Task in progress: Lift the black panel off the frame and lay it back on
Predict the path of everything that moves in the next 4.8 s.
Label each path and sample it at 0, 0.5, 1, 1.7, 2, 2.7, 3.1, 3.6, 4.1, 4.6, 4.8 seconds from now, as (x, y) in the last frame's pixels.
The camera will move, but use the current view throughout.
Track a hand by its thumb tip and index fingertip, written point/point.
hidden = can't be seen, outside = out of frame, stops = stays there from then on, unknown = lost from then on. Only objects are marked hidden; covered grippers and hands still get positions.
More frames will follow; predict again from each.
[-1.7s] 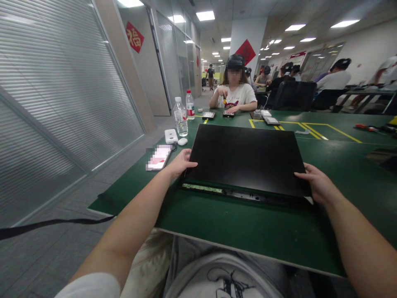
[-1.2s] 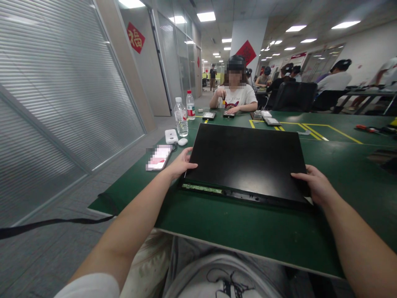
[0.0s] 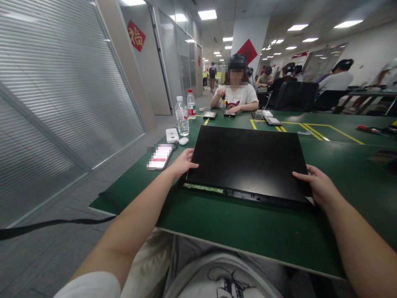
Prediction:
black flat screen panel: (248, 160) (248, 159) (248, 160) (247, 161) (246, 161) (240, 158) (237, 160) (239, 161) (238, 164) stops
left hand: (199, 168)/(196, 151) (199, 167)/(198, 148) (198, 167)/(197, 149) (198, 168)/(198, 149) (198, 168)/(198, 149) (196, 161)/(199, 146) (197, 154)/(196, 147) (198, 153)/(197, 149) (198, 160)/(199, 152) stops
right hand: (289, 175)/(296, 167) (290, 174)/(294, 166) (293, 175)/(295, 165) (303, 173)/(309, 164) (306, 174)/(313, 165) (300, 173)/(306, 166) (297, 172)/(301, 168) stops

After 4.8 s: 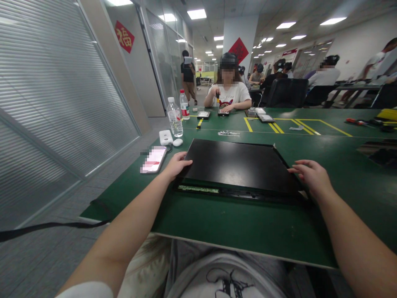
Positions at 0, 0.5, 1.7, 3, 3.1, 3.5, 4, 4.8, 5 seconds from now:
left hand: (194, 163)/(193, 156) (196, 164)/(195, 157) (194, 164)/(195, 158) (191, 161)/(194, 160) (191, 160)/(194, 159) (189, 165)/(193, 156) (188, 169)/(193, 157) (187, 170)/(193, 158) (188, 165)/(192, 157)
right hand: (290, 167)/(294, 164) (290, 167)/(294, 165) (289, 170)/(291, 167) (289, 170)/(288, 172) stops

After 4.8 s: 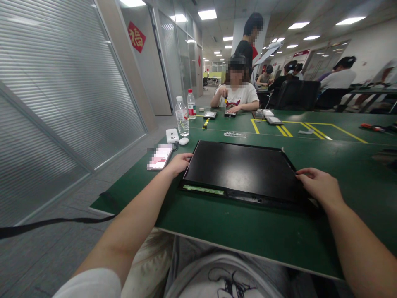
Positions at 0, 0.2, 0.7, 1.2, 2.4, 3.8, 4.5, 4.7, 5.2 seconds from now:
left hand: (192, 168)/(198, 157) (194, 164)/(197, 156) (197, 157)/(194, 153) (196, 162)/(197, 161) (194, 159)/(196, 156) (199, 168)/(199, 157) (195, 185)/(203, 167) stops

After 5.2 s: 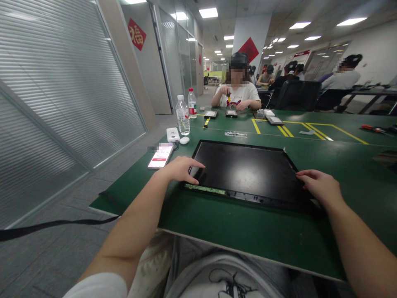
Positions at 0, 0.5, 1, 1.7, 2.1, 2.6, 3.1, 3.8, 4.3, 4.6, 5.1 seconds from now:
left hand: (197, 183)/(204, 168) (199, 176)/(202, 164) (191, 165)/(191, 166) (190, 165)/(192, 163) (191, 162)/(191, 161) (193, 158)/(196, 156) (195, 155)/(193, 150) (202, 160)/(199, 151) (203, 162)/(201, 154) (203, 162)/(201, 153) (204, 161)/(200, 157)

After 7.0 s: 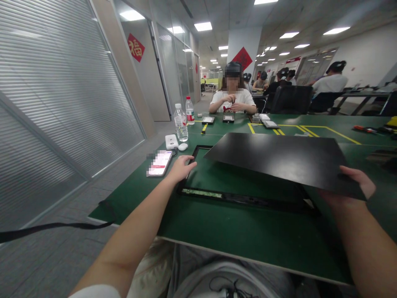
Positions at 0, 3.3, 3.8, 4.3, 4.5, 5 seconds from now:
black flat screen panel: (284, 158) (328, 165) (314, 160) (299, 154) (287, 155) (265, 163)
left hand: (197, 163)/(196, 160) (189, 172)/(196, 165) (191, 169)/(196, 164) (190, 160)/(193, 156) (187, 153)/(188, 152) (195, 156)/(196, 156)
right hand: (333, 166)/(321, 158) (325, 180)/(336, 176) unknown

